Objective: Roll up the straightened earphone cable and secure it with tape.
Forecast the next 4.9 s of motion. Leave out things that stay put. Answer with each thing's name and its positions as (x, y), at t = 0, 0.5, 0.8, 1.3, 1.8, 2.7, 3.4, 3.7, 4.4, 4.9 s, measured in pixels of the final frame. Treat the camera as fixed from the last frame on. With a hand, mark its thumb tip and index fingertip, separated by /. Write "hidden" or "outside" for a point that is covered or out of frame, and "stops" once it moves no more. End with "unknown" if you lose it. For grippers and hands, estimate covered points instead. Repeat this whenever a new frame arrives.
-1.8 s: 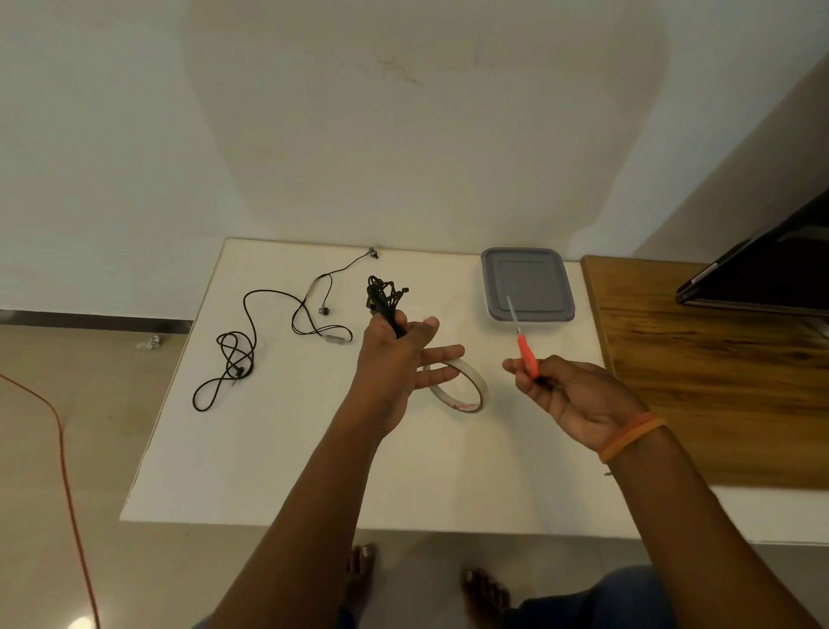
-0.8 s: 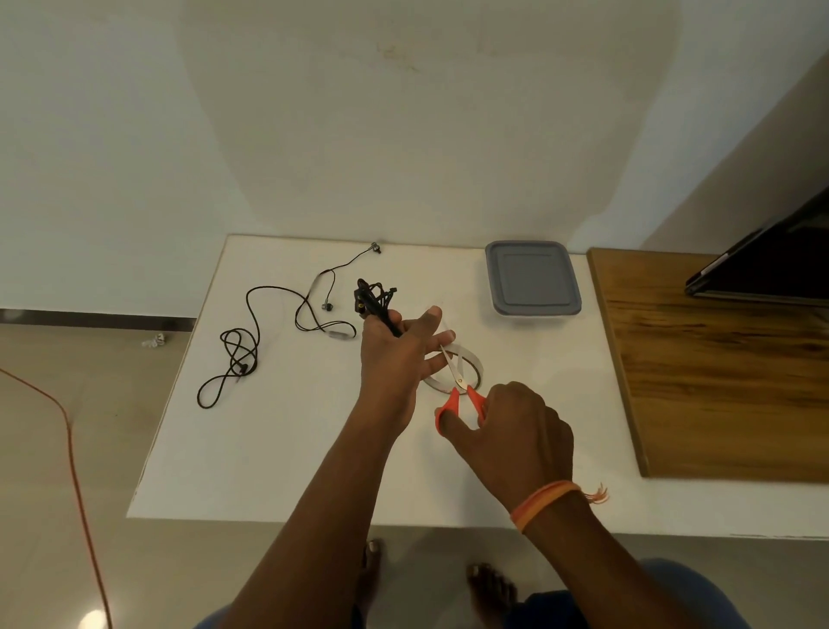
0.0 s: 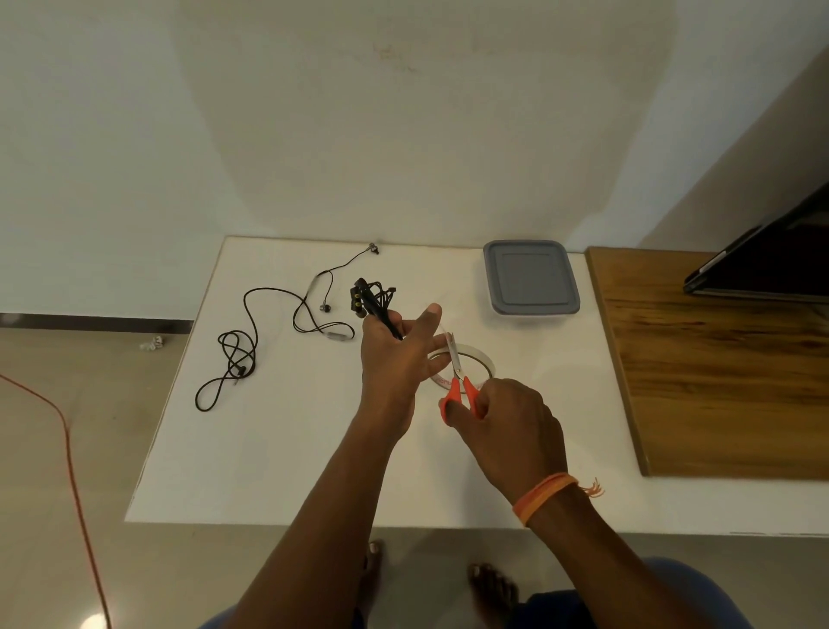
coiled black earphones: (376, 306) (368, 309) (360, 320) (362, 315) (370, 315) (398, 314) (395, 299) (410, 306) (431, 311) (428, 311)
red-handled scissors: (460, 384) (456, 387) (461, 386) (524, 386) (552, 390) hidden hidden hidden hidden hidden
roll of clear tape: (462, 370) (452, 367) (445, 360) (488, 359) stops
left hand: (434, 309)/(410, 317) (430, 319)/(401, 323) (425, 341)/(393, 326) (425, 330)/(390, 324) (433, 331)/(399, 323) (450, 323)/(460, 328) (439, 317)/(418, 321) (434, 326)/(426, 333) (431, 332)/(440, 344) (454, 325)/(449, 335)
right hand: (448, 390)/(473, 415) (451, 390)/(462, 416) (455, 391)/(468, 414) (509, 396)/(529, 419) (553, 396)/(568, 399) (446, 339)/(445, 334) (468, 331)/(454, 324) (461, 333)/(458, 322) (452, 342)/(444, 322) (459, 332)/(448, 328)

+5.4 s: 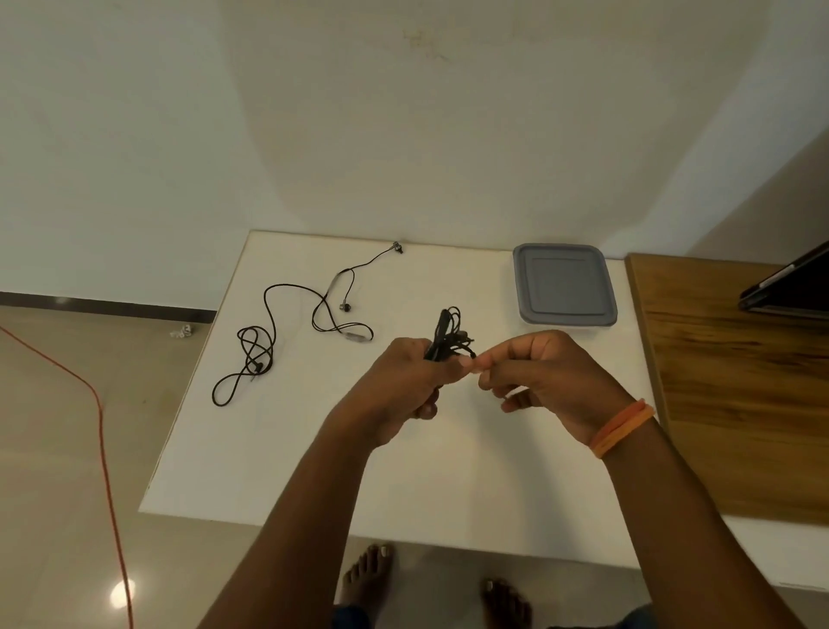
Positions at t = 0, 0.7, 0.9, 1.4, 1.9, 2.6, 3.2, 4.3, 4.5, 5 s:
coiled black earphones: (448, 336) (449, 337) (451, 341) (463, 317) (483, 313) (485, 324) (487, 337) (486, 365) (447, 332) (480, 352)
left hand: (468, 361)/(464, 367) (454, 335)/(455, 368) (438, 351)/(461, 365) (448, 332)/(466, 343) (461, 331)/(470, 333) (455, 356)/(471, 334) (471, 365)/(471, 363) (462, 379)/(462, 382) (406, 353)/(424, 349) (452, 360)/(452, 379)
right hand: (482, 370)/(471, 368) (491, 362)/(472, 358) (489, 362)/(478, 360) (475, 364)/(478, 363) (470, 358)/(471, 349) (472, 350)/(468, 343) (480, 357)/(477, 355) (511, 322)/(493, 353) (526, 314)/(480, 347) (472, 369)/(453, 325)

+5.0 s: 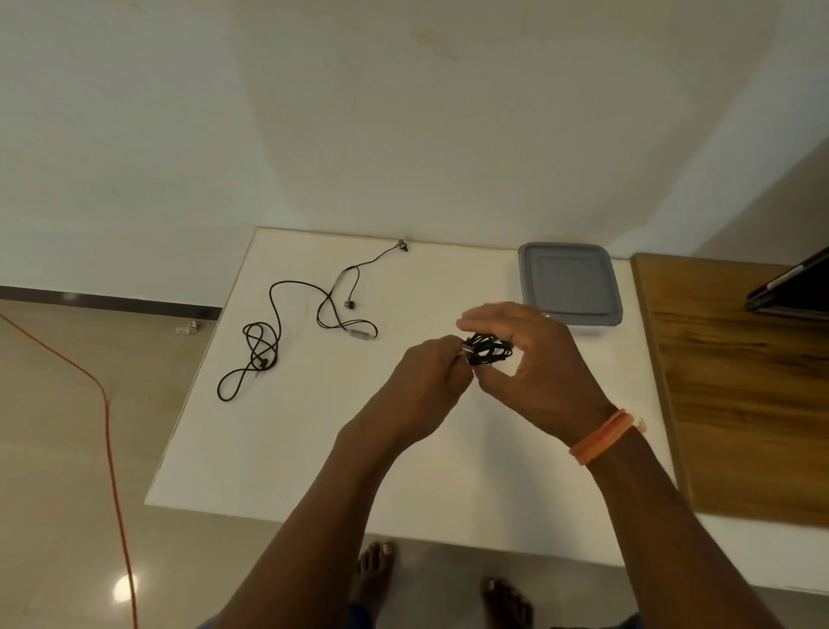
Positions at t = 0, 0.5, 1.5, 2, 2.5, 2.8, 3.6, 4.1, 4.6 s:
coiled black earphones: (484, 349) (498, 385) (479, 371) (510, 364) (532, 368) (501, 376) (493, 379) (494, 364) (496, 349)
left hand: (456, 357)/(456, 376) (474, 383)/(478, 405) (476, 378)/(472, 388) (493, 362)/(504, 319) (487, 370)/(507, 351) (497, 378)/(494, 391) (491, 403)/(477, 400) (473, 382)/(466, 387) (466, 351)/(470, 377)
right hand: (476, 366)/(458, 322) (488, 361)/(479, 365) (482, 344)/(484, 354) (498, 333)/(496, 355) (519, 330)/(503, 333) (499, 329)/(497, 314) (481, 336)/(470, 363) (500, 386)/(485, 351) (486, 364)/(473, 337)

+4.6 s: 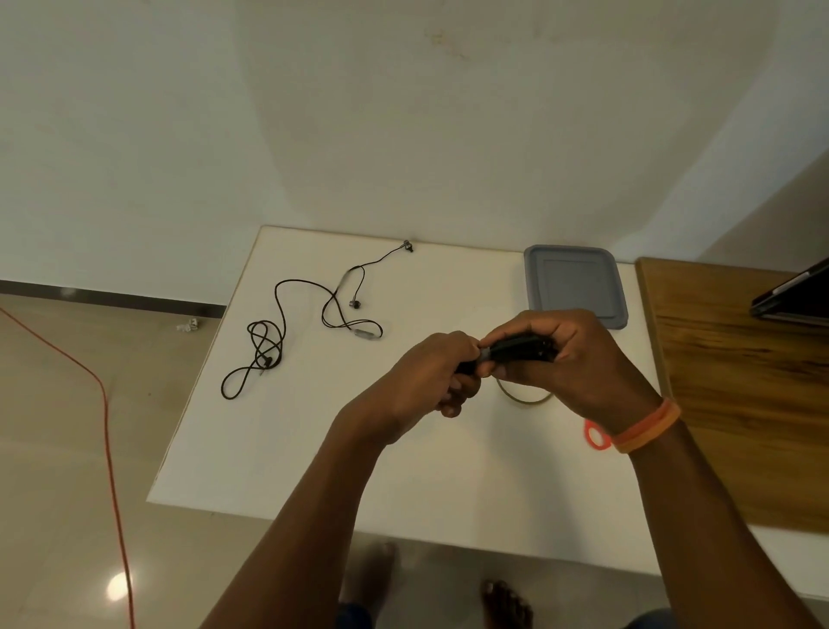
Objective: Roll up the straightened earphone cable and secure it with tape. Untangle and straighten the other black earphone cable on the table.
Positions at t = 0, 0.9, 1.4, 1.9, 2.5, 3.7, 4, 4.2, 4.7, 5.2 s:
coiled black earphones: (505, 351) (491, 340) (478, 332) (491, 374) (515, 400) (479, 332) (457, 321) (454, 303) (468, 305) (468, 305)
left hand: (475, 353)/(479, 379) (468, 350)/(474, 372) (459, 342)/(470, 364) (449, 368)/(455, 384) (486, 373)/(490, 397) (463, 360)/(466, 311) (418, 381)/(393, 331) (394, 413)/(369, 364) (361, 408)/(353, 396) (265, 372)/(260, 361)
right hand: (494, 366)/(482, 339) (480, 357)/(498, 318) (475, 347)/(483, 345) (472, 368)/(473, 375) (491, 373)/(485, 342) (485, 320)/(473, 322) (441, 304)/(472, 293) (434, 320)/(469, 287) (352, 323)/(342, 306) (277, 343)/(275, 338)

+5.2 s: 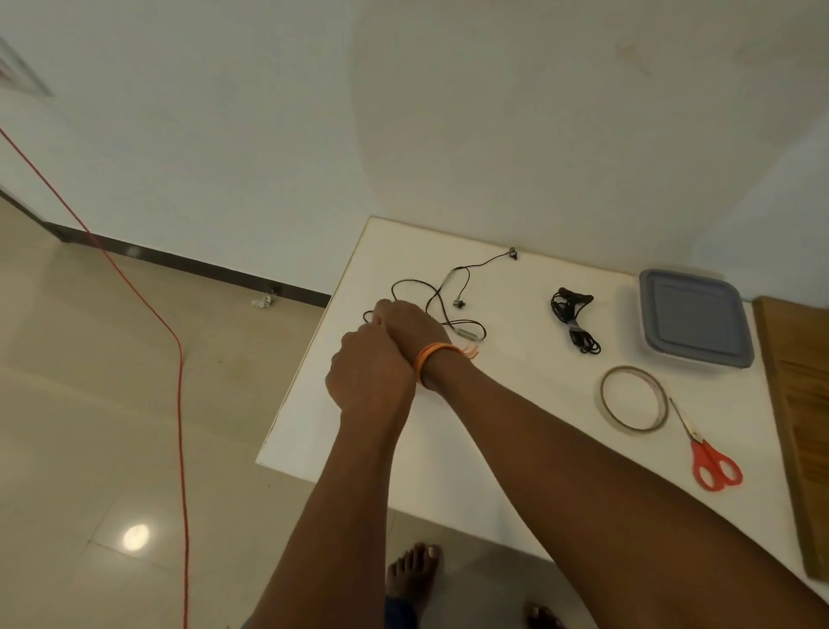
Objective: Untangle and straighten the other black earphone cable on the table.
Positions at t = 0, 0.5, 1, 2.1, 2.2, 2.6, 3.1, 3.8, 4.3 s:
black earphones with grey remote: (417, 288) (535, 359) (566, 426) (585, 487) (580, 481) (555, 489) (577, 488) (579, 495) (555, 450)
left hand: (380, 355)/(373, 344) (548, 374)/(539, 373) (565, 446)/(574, 459) (594, 542)/(613, 511) (590, 531)/(602, 514) (559, 498)/(576, 487) (583, 529)/(593, 543) (617, 535)/(634, 526) (497, 457)/(502, 448)
right hand: (384, 329)/(380, 324) (561, 356)/(549, 361) (630, 475)/(621, 481) (686, 542)/(659, 524) (689, 518)/(667, 502) (610, 595)/(594, 593) (715, 473)/(670, 474) (630, 498)/(637, 433) (716, 482)/(693, 522)

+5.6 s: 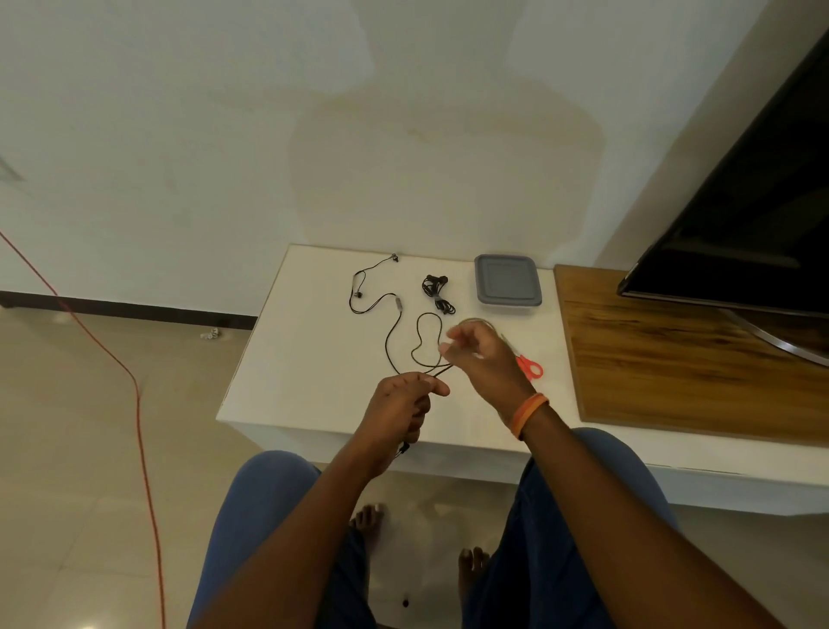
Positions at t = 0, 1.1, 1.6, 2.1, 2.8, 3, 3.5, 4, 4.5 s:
black earphones with grey remote: (421, 363) (398, 314) (404, 358) (409, 338) (431, 355) (413, 345) (412, 320) (425, 341) (398, 331)
left hand: (427, 380)/(446, 394) (404, 323)/(428, 326) (373, 351)/(391, 364) (352, 352)/(364, 360) (437, 356)/(437, 360) (383, 348)/(395, 338) (345, 350)/(358, 348) (423, 347)/(435, 325) (317, 323)/(317, 312)
right hand: (442, 347)/(447, 344) (418, 369)/(414, 381) (458, 365)/(452, 364) (471, 349)/(468, 357) (437, 358)/(438, 367) (443, 355)/(443, 362) (475, 300)/(461, 316) (437, 343)/(432, 348) (470, 338)/(471, 346)

